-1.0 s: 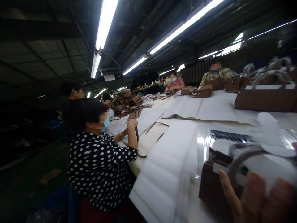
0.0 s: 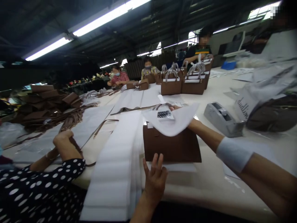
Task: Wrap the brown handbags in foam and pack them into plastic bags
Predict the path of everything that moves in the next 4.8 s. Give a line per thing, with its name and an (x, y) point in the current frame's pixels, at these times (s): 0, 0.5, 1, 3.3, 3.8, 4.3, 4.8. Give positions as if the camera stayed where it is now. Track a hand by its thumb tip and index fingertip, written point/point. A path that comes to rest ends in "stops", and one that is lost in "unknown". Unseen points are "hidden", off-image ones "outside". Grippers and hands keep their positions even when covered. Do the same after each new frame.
brown handbag: (172, 144) (199, 157) (202, 154) hidden hidden hidden (186, 155)
white foam sheet: (171, 124) (202, 177) (191, 179) hidden hidden hidden (184, 156)
piece of clear tape: hidden hidden hidden hidden (243, 119) (246, 131) (219, 159)
left hand: (166, 170)/(166, 172) (185, 160)/(187, 162) (189, 131)/(185, 124) unknown

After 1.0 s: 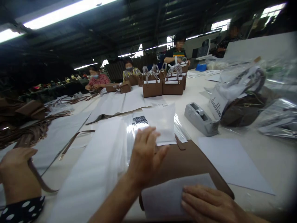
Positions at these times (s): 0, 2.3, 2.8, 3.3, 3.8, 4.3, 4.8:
brown handbag: (183, 170) hidden hidden hidden (167, 172) (169, 172) (171, 175)
white foam sheet: (176, 195) hidden hidden hidden (168, 165) stops
piece of clear tape: hidden hidden (217, 120) (221, 133) (201, 174) (207, 191) (209, 195)
right hand: (196, 218)/(184, 209) (231, 115)/(226, 116) (219, 117)/(222, 119) (220, 132)/(226, 136) (205, 175)/(213, 189) (208, 192)/(212, 187) (208, 199)/(226, 205)

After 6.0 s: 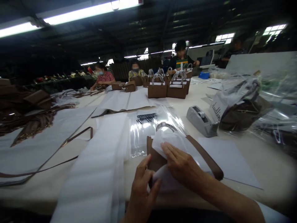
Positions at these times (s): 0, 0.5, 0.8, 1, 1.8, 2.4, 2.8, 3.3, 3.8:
white foam sheet: (179, 158) (178, 155) (185, 160) (185, 161) (187, 162) (186, 162) (187, 160) (183, 161) (179, 158)
left hand: (156, 180)/(157, 178) (164, 170)/(161, 172) (161, 174)/(161, 171) (160, 182)/(163, 173) (163, 176)/(165, 168) (164, 174)/(165, 161) (166, 172)/(166, 160) (165, 169)/(158, 160) (161, 166)/(160, 156)
right hand: (169, 160)/(160, 147) (172, 161)/(163, 152) (208, 145)/(204, 144) (212, 155)/(212, 158) (203, 161)/(200, 152) (200, 157)/(206, 158) (204, 156)/(213, 161) (173, 149)/(167, 147) (176, 176)/(161, 170)

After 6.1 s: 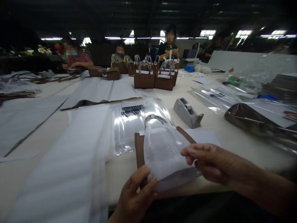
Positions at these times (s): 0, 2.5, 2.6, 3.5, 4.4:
brown handbag: (167, 155) (175, 156) (189, 156) (226, 140) (226, 140)
white foam sheet: (167, 156) (177, 154) (191, 155) (231, 145) (231, 145)
clear printed plastic bag: (135, 123) (135, 123) (135, 123) (142, 122) (141, 126)
right hand: (191, 150)/(185, 153) (158, 113)/(158, 118) (184, 111)/(181, 114) (182, 141)/(178, 135) (158, 142)/(157, 141)

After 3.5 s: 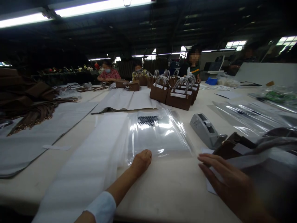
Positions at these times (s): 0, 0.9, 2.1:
left hand: (152, 159)/(151, 156) (151, 161)/(151, 164) (159, 156)/(156, 161)
right hand: (196, 163)/(192, 155) (170, 157)/(169, 157) (175, 151)/(176, 153)

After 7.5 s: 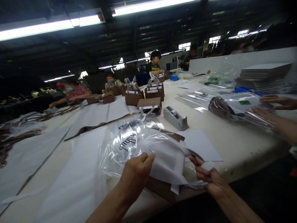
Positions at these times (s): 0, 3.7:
brown handbag: (155, 162) (136, 151)
white foam sheet: (158, 158) (136, 148)
left hand: (146, 162)/(153, 156) (177, 143)/(180, 145)
right hand: (197, 161)/(197, 159) (209, 134)/(210, 131)

